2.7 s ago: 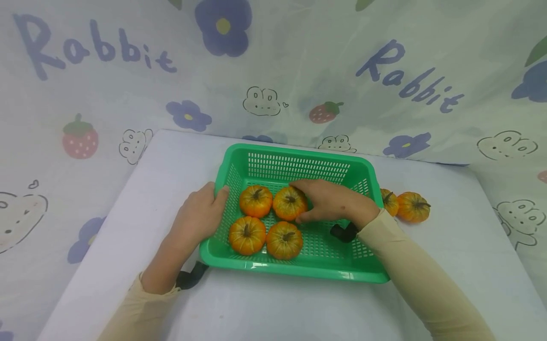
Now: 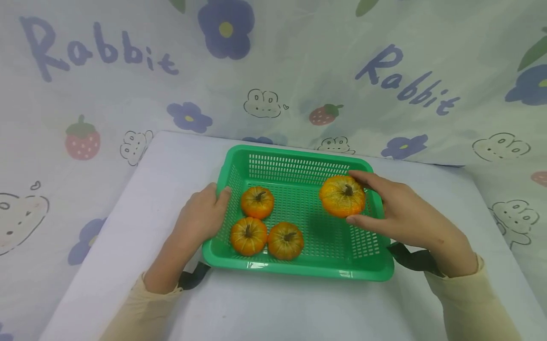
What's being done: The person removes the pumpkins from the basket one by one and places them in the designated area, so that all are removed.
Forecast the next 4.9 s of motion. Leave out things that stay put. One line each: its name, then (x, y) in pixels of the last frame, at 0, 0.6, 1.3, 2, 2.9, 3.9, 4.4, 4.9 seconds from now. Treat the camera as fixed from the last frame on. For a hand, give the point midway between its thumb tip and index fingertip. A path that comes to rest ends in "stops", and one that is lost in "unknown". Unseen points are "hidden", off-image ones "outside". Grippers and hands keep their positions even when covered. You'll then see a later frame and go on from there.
small orange pumpkin: (343, 196) (396, 210) (411, 217) (398, 230) (393, 234) (393, 234) (393, 234) (390, 222)
right hand: (346, 198) (398, 213) (414, 221) (397, 231) (385, 235) (385, 236) (387, 235) (393, 236)

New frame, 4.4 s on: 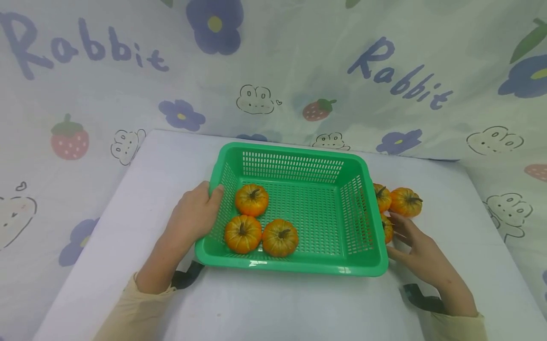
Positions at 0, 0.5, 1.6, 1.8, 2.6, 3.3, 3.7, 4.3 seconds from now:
small orange pumpkin: (386, 229) (382, 215) stops
right hand: (381, 231) (387, 231) (336, 207) (314, 203) (247, 197) stops

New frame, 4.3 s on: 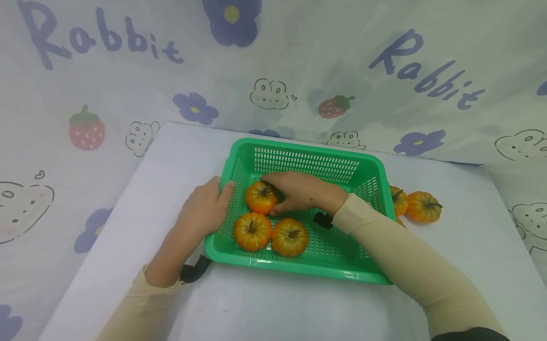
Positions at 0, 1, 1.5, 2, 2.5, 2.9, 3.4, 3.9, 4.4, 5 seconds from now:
small orange pumpkin: (262, 197) (262, 197) (262, 197) (263, 192) (264, 186) (280, 171) (304, 182) (350, 201) (398, 216) (440, 229)
right hand: (259, 198) (259, 199) (259, 198) (260, 193) (262, 185) (278, 171) (304, 182) (352, 202) (401, 220) (445, 231)

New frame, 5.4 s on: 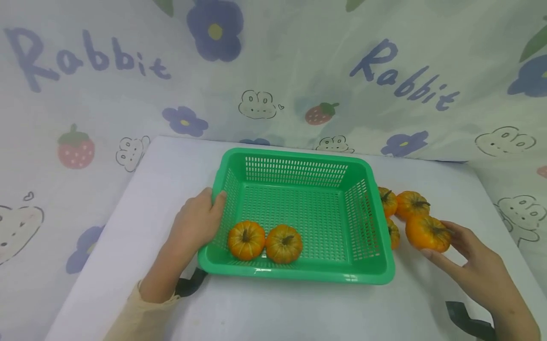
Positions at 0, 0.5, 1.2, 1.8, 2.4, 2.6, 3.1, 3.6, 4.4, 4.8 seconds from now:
small orange pumpkin: (427, 234) (421, 234) (414, 235) (410, 235) stops
right hand: (434, 236) (428, 238) (420, 241) (416, 239) (415, 240) (414, 240) (416, 240) (419, 238) (414, 220) (384, 211)

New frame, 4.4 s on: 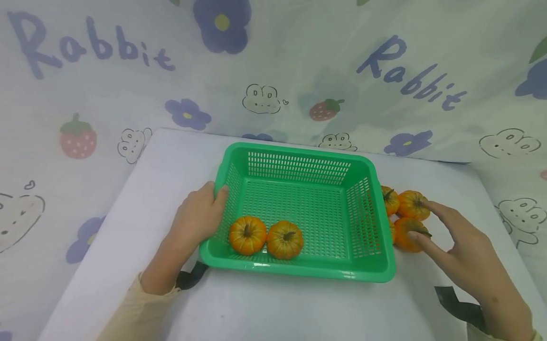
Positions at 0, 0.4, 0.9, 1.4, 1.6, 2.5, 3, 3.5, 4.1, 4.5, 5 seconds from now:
right hand: (416, 220) (387, 210) (317, 215) (287, 240) (285, 245) (278, 246) (280, 245) (278, 243) (278, 241) stops

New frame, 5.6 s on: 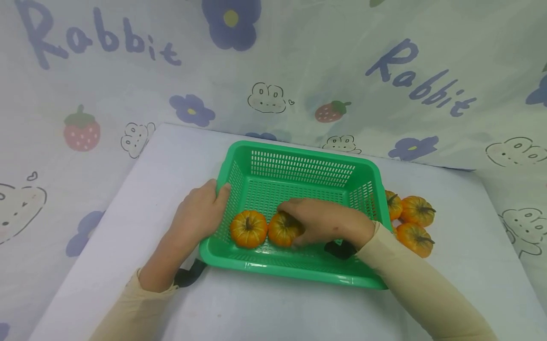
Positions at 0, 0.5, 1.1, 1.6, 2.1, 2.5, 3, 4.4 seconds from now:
small yellow-orange pumpkin: (285, 229) (286, 224) (285, 219) (285, 214) (285, 214) (285, 209) (303, 209) (428, 237)
right hand: (280, 232) (279, 224) (278, 220) (278, 215) (277, 212) (280, 209) (300, 208) (435, 237)

